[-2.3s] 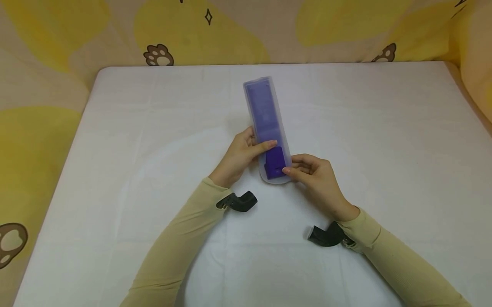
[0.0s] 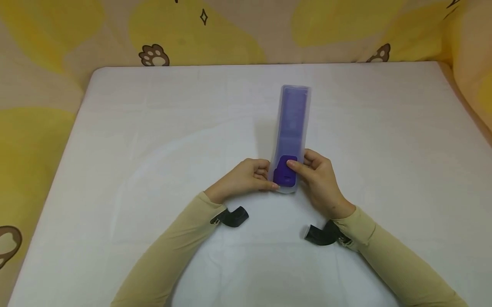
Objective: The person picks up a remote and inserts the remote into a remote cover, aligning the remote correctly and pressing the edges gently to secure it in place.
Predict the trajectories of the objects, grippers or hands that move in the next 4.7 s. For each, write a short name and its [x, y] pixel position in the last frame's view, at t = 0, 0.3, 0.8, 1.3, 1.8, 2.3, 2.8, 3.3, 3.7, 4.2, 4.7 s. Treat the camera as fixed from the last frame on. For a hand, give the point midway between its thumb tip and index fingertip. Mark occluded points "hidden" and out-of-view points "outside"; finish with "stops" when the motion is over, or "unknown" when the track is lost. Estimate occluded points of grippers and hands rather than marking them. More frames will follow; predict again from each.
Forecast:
purple and white remote in a translucent cover: [291, 139] [292, 135] [275, 126] [272, 126] [272, 127] [270, 128] [273, 130] [274, 134] [275, 132] [275, 129] [276, 125]
left hand: [267, 183] [273, 178] [263, 172] [260, 169] [262, 172] [258, 175] stops
right hand: [284, 158] [285, 151] [271, 138] stops

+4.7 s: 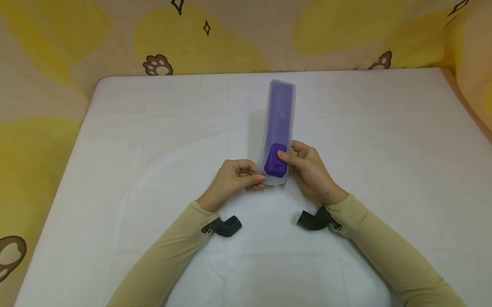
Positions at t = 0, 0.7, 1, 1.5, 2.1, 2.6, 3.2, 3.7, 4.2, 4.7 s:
purple and white remote in a translucent cover: [279, 132] [277, 127] [261, 134] [263, 132] [265, 134] [267, 136] [262, 143] [264, 142] [272, 127] [268, 133]
left hand: [260, 179] [257, 163] [251, 150] [250, 150] [251, 147] [253, 147] [252, 147] [251, 148] [259, 135] [255, 142]
right hand: [274, 149] [273, 151] [264, 162] [268, 151] [273, 148] [271, 151] [268, 153] [271, 149] [280, 136] [277, 140]

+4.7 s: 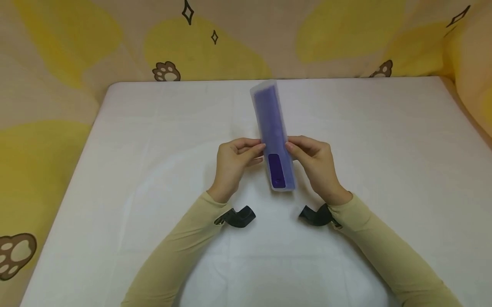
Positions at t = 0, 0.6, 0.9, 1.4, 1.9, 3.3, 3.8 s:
purple and white remote in a translucent cover: [273, 136] [267, 145] [265, 147] [266, 148] [265, 147] [262, 151] [264, 154]
left hand: [260, 145] [268, 149] [266, 148] [261, 148] [251, 146] [251, 150] [252, 154]
right hand: [281, 143] [273, 151] [273, 152] [267, 165] [271, 163] stops

